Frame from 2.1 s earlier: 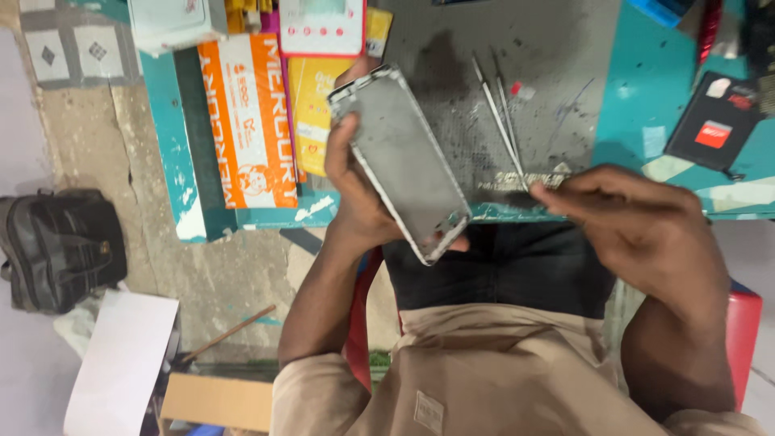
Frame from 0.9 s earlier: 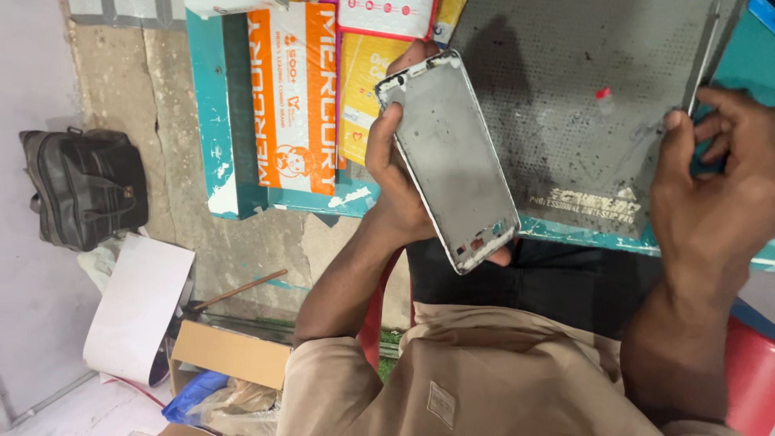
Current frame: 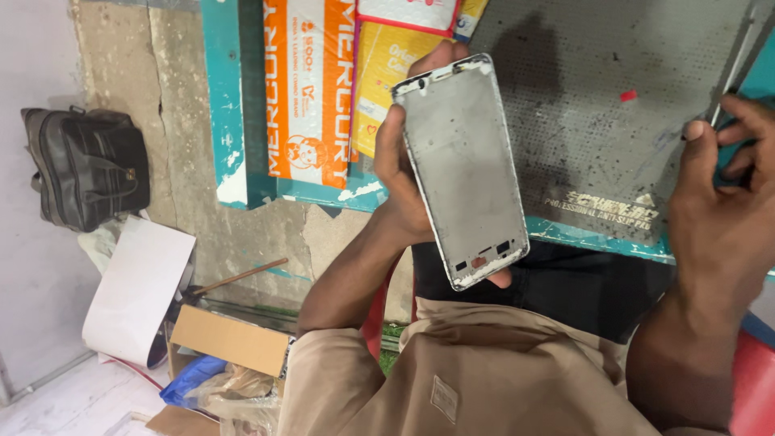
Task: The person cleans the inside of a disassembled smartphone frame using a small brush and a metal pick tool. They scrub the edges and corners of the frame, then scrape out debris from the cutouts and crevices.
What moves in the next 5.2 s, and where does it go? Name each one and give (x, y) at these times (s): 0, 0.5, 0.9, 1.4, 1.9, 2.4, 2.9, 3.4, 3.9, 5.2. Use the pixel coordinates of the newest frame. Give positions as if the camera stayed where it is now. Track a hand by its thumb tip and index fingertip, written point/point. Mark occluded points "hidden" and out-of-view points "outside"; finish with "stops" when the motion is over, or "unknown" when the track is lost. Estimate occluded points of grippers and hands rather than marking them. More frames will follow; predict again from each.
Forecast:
gray smartphone frame: (461, 172) (468, 188) (459, 210) (451, 218) (453, 228) (465, 220) (498, 191) (490, 181) (510, 183) (471, 178)
metal tweezers: (736, 63) (736, 63) (736, 63) (736, 63) (736, 63) (736, 63) (736, 63) (736, 63) (736, 63) (695, 147)
left hand: (505, 211)/(394, 106) (421, 79)/(492, 70) (462, 94)/(540, 115) (455, 141)/(484, 90) (471, 160)/(508, 117) (504, 104)/(561, 138) (471, 297)/(498, 97) (517, 232)/(472, 99) (525, 232)/(492, 164) (494, 236)/(440, 177)
right hand: (696, 157)/(716, 126) (693, 159)/(696, 154) (692, 154)/(710, 128) (683, 139)/(707, 117) (688, 144)/(712, 124) (545, 224)/(578, 215) (548, 205)/(547, 202) (525, 213)/(549, 192) (667, 165)/(731, 118) (582, 186)/(610, 151)

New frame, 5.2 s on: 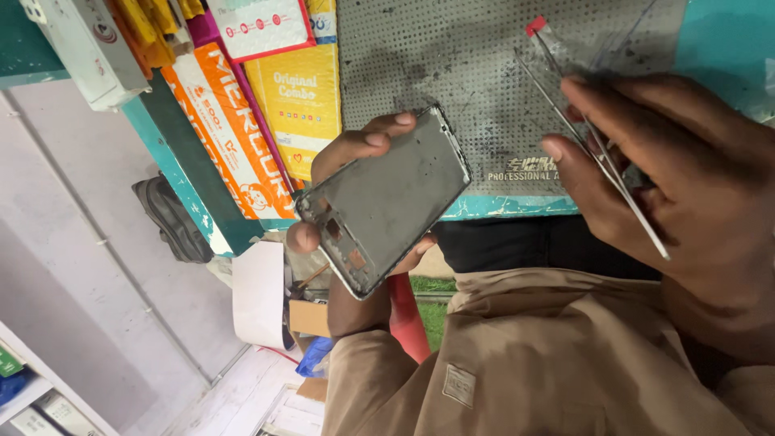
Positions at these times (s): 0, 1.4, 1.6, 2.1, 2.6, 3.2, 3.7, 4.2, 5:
gray smartphone frame: (383, 200) (378, 206) (379, 198) (380, 186) (380, 182) (377, 184) stops
metal tweezers: (593, 151) (540, 171) (545, 134) (581, 135) (566, 151) (548, 145) (539, 158) (539, 157) (548, 145)
left hand: (443, 246)/(324, 230) (445, 244)/(305, 255) (443, 244)/(304, 252) (429, 240)/(372, 153) (438, 238)/(344, 163) (438, 236)/(313, 203) (414, 255)/(329, 192) (428, 240)/(334, 185) (372, 240)/(362, 156)
right hand: (558, 146)/(580, 92) (523, 221)/(511, 186) (503, 194)/(489, 157) (506, 175)/(498, 141) (509, 191)/(501, 159) (506, 200)/(493, 161) (507, 206)/(496, 176) (505, 204)/(494, 171) (500, 184)/(490, 157)

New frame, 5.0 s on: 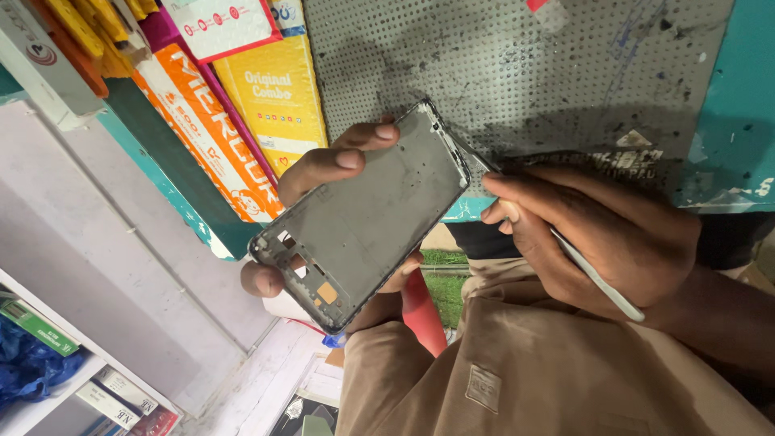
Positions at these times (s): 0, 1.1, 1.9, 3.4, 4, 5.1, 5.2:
metal tweezers: (539, 218) (527, 216) (564, 225) (522, 213) (521, 209) (524, 213) (525, 213)
left hand: (363, 274)/(345, 186) (423, 280)/(292, 277) (431, 263)/(287, 261) (420, 262)/(292, 242) (418, 267)/(306, 223) (420, 265)/(326, 199) (419, 265)/(334, 193)
right hand: (505, 201)/(491, 175) (495, 194)/(479, 170) (518, 193)/(514, 166) (508, 203)/(499, 184) (507, 200)/(492, 173) (516, 196)/(497, 175) (515, 198)/(497, 180)

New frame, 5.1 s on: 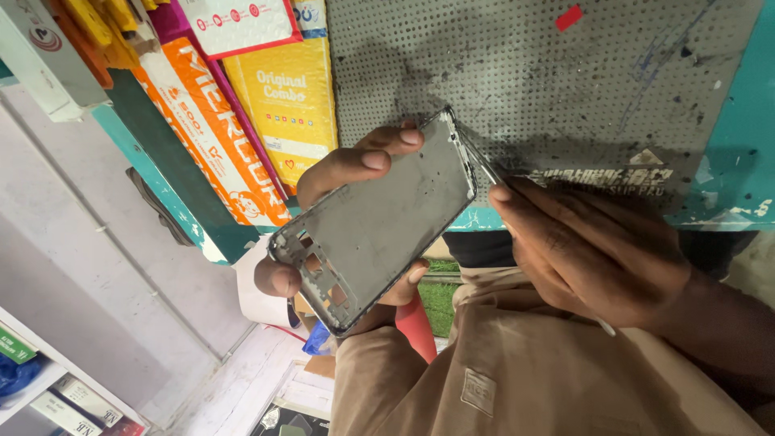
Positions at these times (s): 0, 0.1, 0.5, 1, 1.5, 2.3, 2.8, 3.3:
gray smartphone frame: (374, 222) (375, 222) (372, 223) (377, 230) (373, 233) (371, 240) (369, 239) (364, 239)
metal tweezers: (532, 226) (533, 227) (528, 225) (516, 222) (529, 234) (522, 223) (529, 234) (518, 221)
left hand: (437, 274)/(349, 206) (436, 274)/(357, 200) (360, 283)/(376, 179) (428, 284)/(329, 248) (442, 277)/(299, 280) (434, 279)/(314, 265) (425, 275)/(294, 262) (423, 279)/(293, 260)
right hand: (523, 210)/(509, 189) (521, 212)/(508, 193) (521, 211)/(508, 193) (519, 207)/(501, 181) (519, 212)/(502, 194) (508, 207)/(501, 185) (511, 213)/(500, 194) (495, 208)/(489, 189)

